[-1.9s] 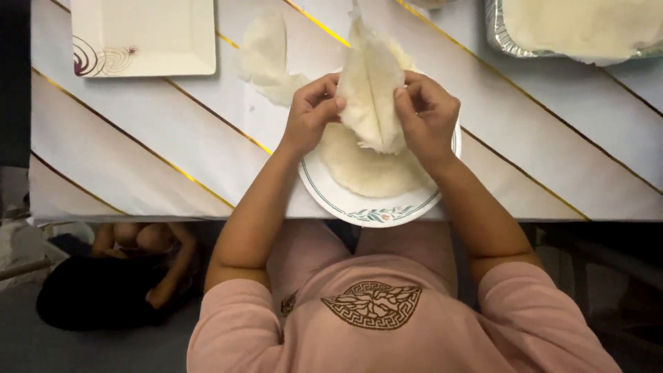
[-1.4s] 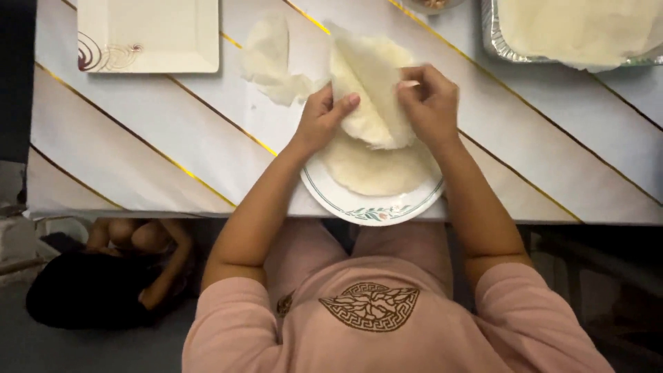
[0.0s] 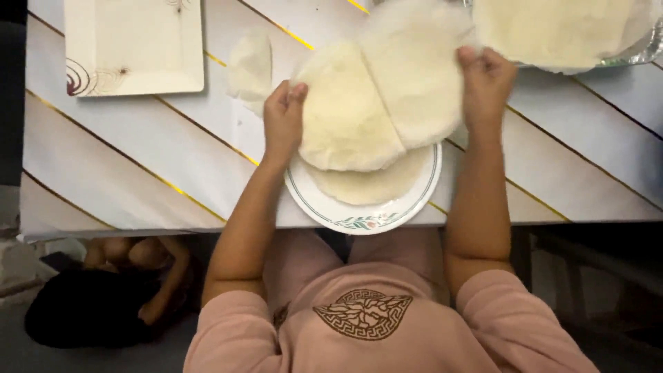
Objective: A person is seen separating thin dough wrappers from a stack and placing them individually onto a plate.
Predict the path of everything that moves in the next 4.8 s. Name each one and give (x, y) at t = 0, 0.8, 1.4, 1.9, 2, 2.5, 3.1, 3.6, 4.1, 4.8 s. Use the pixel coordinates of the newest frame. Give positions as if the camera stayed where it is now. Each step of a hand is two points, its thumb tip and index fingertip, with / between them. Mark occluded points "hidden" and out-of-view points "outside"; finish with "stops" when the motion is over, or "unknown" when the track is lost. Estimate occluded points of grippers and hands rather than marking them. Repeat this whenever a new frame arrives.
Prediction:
thin round dough wrapper: (416, 70) (535, 47) stops
thin round dough wrapper: (344, 109) (341, 110) (358, 88) stops
left hand: (301, 83)/(295, 103) (278, 74)/(330, 74) (291, 83)/(347, 84) (342, 133)/(342, 90) (340, 126)/(339, 84) (351, 131)/(353, 105) (347, 121)/(354, 112) (346, 127)/(354, 111) (349, 131)/(346, 120) (356, 124)/(354, 119)
right hand: (465, 49)/(474, 68) (366, 129)/(358, 110) (343, 129)/(337, 128) (358, 136)/(351, 112) (356, 142)/(349, 114) (354, 133)/(350, 119) (354, 139)/(356, 117) (356, 132)/(352, 110) (370, 122)/(353, 112) (359, 119)/(362, 121)

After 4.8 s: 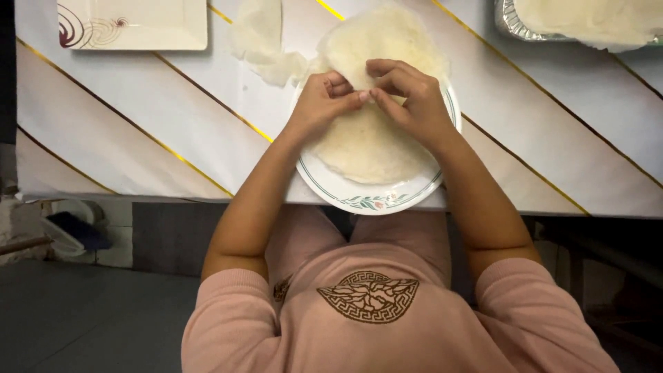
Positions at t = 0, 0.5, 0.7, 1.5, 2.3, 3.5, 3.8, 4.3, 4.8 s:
thin round dough wrapper: (381, 54) (378, 59) (375, 62) (369, 76) (358, 88) (393, 68) (366, 76) (393, 61) (507, 29)
left hand: (370, 96)/(368, 91) (364, 96)/(356, 101) (359, 97)/(356, 99) (362, 89)/(361, 97) (329, 59)/(332, 74) (343, 70)/(334, 79) (317, 48)/(326, 52) (281, 35)/(298, 44) (220, 29)/(236, 25)
right hand: (373, 91)/(377, 92) (379, 85)/(380, 91) (384, 76)/(388, 84) (371, 83)/(392, 95) (364, 83)/(371, 89) (460, 26)/(468, 64) (417, 50)/(408, 70) (469, 25)/(466, 58) (602, 19)/(604, 5)

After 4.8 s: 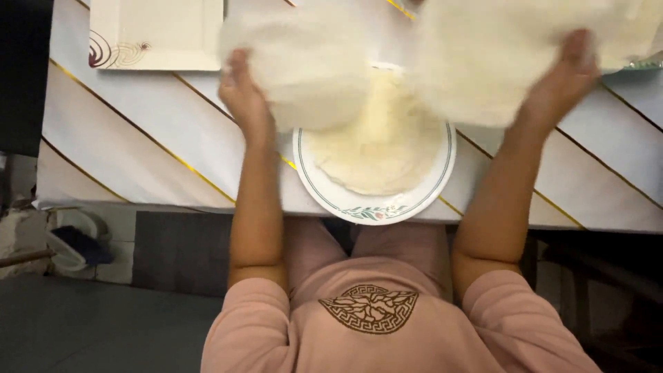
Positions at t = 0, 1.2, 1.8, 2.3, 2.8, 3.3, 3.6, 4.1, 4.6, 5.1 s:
thin round dough wrapper: (497, 57) (577, 40) stops
thin round dough wrapper: (298, 67) (374, 127) (374, 127) (369, 126) (381, 92) (383, 88) (402, 57) (370, 77) (371, 84) (378, 82)
left hand: (240, 54)/(254, 51) (329, 83)/(340, 76) (315, 70)/(325, 70) (320, 70)/(330, 72) (323, 76)/(339, 57) (333, 85)/(344, 74) (307, 66)/(337, 70) (318, 72)/(337, 60) (327, 77)/(333, 72) (343, 116)/(357, 86)
right hand: (583, 48)/(584, 36) (584, 43)/(585, 46) (391, 108)/(407, 64) (388, 108)/(402, 76) (420, 71)/(441, 69) (420, 81)/(418, 66) (433, 86)/(431, 62) (399, 92)/(388, 103) (404, 113)/(394, 118) (374, 124)/(366, 102)

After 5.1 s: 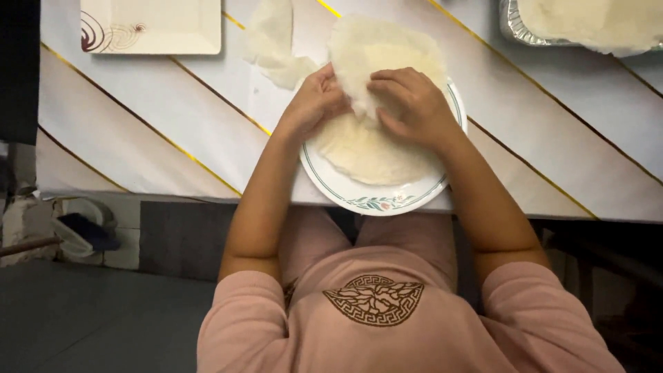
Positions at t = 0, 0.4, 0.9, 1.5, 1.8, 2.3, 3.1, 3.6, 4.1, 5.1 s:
thin round dough wrapper: (383, 64) (387, 61) (389, 62) (387, 59) (389, 62) (390, 68) (391, 67) (387, 77) (383, 77) (380, 104)
left hand: (345, 101)/(360, 68) (364, 107)/(364, 58) (364, 106)/(361, 57) (371, 108)/(347, 50) (370, 100)/(350, 46) (363, 108)/(368, 48) (383, 103)/(351, 36) (365, 88)/(351, 37) (364, 82)/(352, 77) (369, 92)/(363, 97)
right hand: (378, 109)/(370, 86) (369, 107)/(371, 81) (381, 96)/(380, 96) (379, 94)/(384, 96) (380, 94)/(384, 98) (391, 89)/(392, 93) (382, 97)/(383, 98) (385, 86)/(390, 97) (377, 93)/(382, 99) (386, 88)/(390, 83)

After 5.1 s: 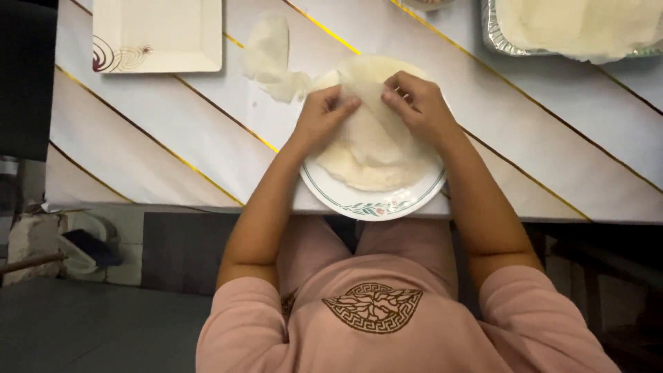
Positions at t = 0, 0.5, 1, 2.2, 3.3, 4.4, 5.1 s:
thin round dough wrapper: (375, 112) (381, 94) (382, 122) (387, 119) (390, 113) (385, 115) (370, 105)
left hand: (363, 99)/(358, 105) (355, 99)/(354, 111) (366, 111)/(367, 109) (368, 107)/(361, 120) (367, 99)/(362, 104) (356, 92)/(353, 106) (318, 62)/(331, 72)
right hand: (379, 95)/(383, 91) (410, 66)/(406, 79) (378, 107)/(378, 90) (391, 81)/(394, 82) (416, 60)/(421, 56) (392, 83)/(400, 81) (400, 62)/(403, 74)

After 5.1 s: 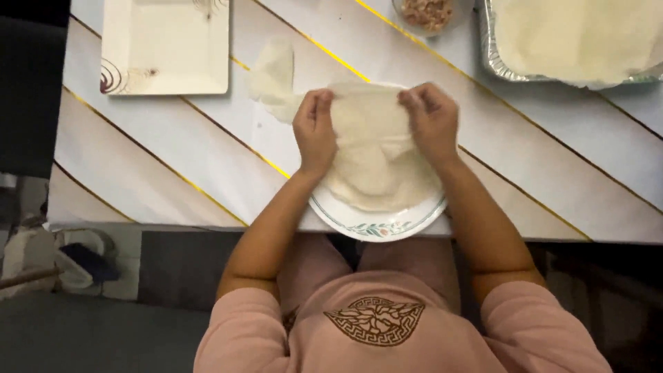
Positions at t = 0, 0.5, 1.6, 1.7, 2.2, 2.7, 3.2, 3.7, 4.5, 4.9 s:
thin round dough wrapper: (373, 133) (404, 111) outside (571, 58) stops
thin round dough wrapper: hidden (343, 130) (307, 108) (311, 123) (340, 102) (370, 108) (361, 127) (359, 118) (361, 104) (360, 104)
left hand: (322, 93)/(335, 101) (292, 87)/(304, 96) (273, 73)/(284, 82) (293, 84)/(300, 100) (246, 72)/(298, 51) (274, 77)/(310, 59) (330, 110)/(315, 79) (319, 111)/(336, 101) (338, 127)/(342, 121) (345, 127)/(356, 112)
right hand: (402, 92)/(404, 103) (462, 63)/(463, 80) outside outside (371, 71)/(374, 77) (344, 115)/(353, 82) (375, 97)/(376, 100) (373, 92)/(367, 78) (349, 132)/(355, 102) (364, 111)/(362, 111)

